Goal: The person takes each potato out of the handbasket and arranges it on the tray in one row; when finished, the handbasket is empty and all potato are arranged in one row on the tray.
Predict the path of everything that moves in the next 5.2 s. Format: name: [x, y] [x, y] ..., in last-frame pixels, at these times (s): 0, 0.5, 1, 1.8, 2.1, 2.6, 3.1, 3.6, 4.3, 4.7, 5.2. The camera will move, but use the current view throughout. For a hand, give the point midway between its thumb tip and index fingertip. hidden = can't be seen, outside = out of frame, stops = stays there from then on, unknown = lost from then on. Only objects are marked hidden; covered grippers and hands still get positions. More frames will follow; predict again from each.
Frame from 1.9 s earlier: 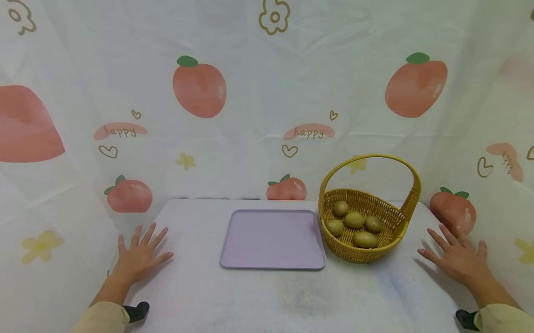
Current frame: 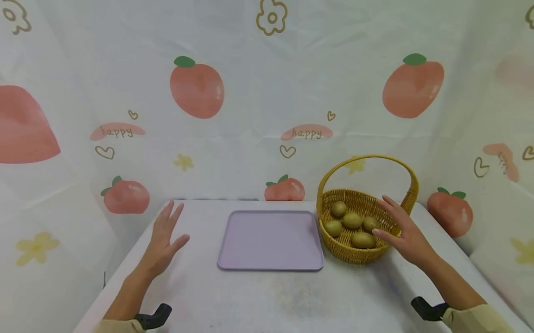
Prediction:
yellow-brown potato: [333, 228] [333, 228] [333, 228] [334, 228] [336, 220] [337, 216] [311, 223] [274, 229] [235, 241] [229, 241] [227, 243]
left hand: [182, 223] [194, 217] [213, 232] [219, 246] [220, 252] stops
right hand: [374, 217] [352, 194] [327, 213] [327, 233] [328, 222] [329, 220] [302, 227] [267, 232] [228, 244] [222, 243] [241, 247]

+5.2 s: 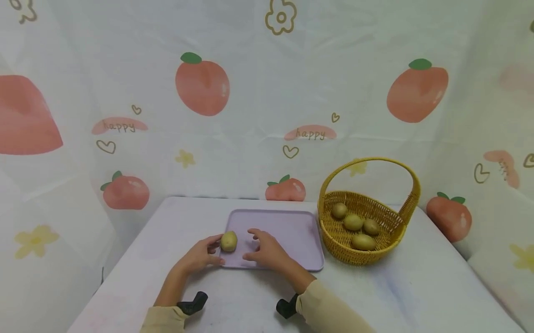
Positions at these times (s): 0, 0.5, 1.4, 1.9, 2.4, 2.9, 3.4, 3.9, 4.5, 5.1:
yellow-brown potato: [339, 211] [339, 211] [339, 211] [338, 210] [338, 212] [343, 209] [341, 209] [315, 228] [278, 238] [250, 242]
right hand: [242, 246] [284, 238] [335, 202] [332, 210] [332, 217] [336, 211] [335, 210] [307, 230] [270, 241] [241, 244]

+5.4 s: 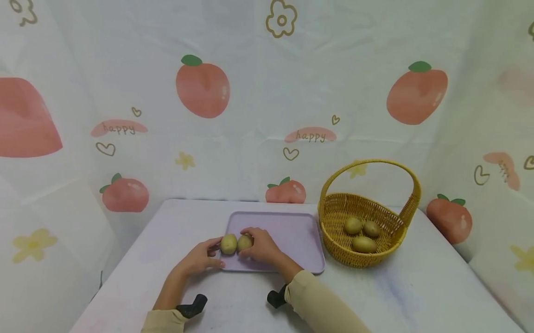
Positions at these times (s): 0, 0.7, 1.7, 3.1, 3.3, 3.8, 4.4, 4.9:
yellow-brown potato: [353, 226] [353, 226] [353, 226] [353, 226] [350, 227] [343, 214] [323, 223] [285, 238]
right hand: [237, 245] [262, 241] [324, 220] [340, 225] [338, 229] [334, 219] [313, 228] [276, 242]

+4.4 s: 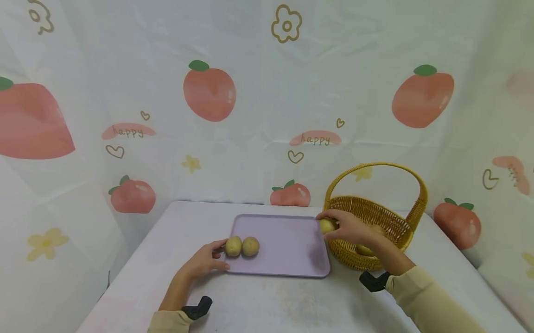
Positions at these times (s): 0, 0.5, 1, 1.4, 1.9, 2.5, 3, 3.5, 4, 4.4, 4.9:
yellow-brown potato: [328, 226] [290, 240] [269, 247] stops
oblong yellow-brown potato: [366, 249] [366, 249] [366, 249] [366, 249] [366, 249] [366, 249] [366, 249] [369, 248] [364, 239] [355, 231] [327, 228]
right hand: [318, 231] [281, 244] [261, 250] [258, 248] [278, 240] [322, 229] [349, 233] [358, 250] [360, 249] [347, 233] [321, 233]

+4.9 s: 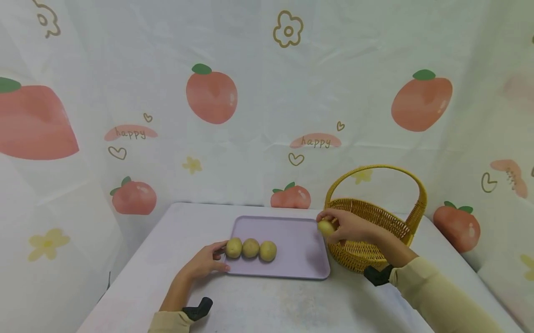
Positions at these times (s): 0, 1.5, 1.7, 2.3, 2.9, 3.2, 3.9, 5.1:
oblong yellow-brown potato: [327, 229] [285, 250] stops
small yellow-brown potato: [377, 235] [377, 235] [377, 235] [377, 235] [377, 235] [377, 235] [367, 227] [313, 243]
right hand: [321, 234] [280, 246] [289, 236] [336, 213] [358, 208] [363, 219] [359, 227] [306, 246]

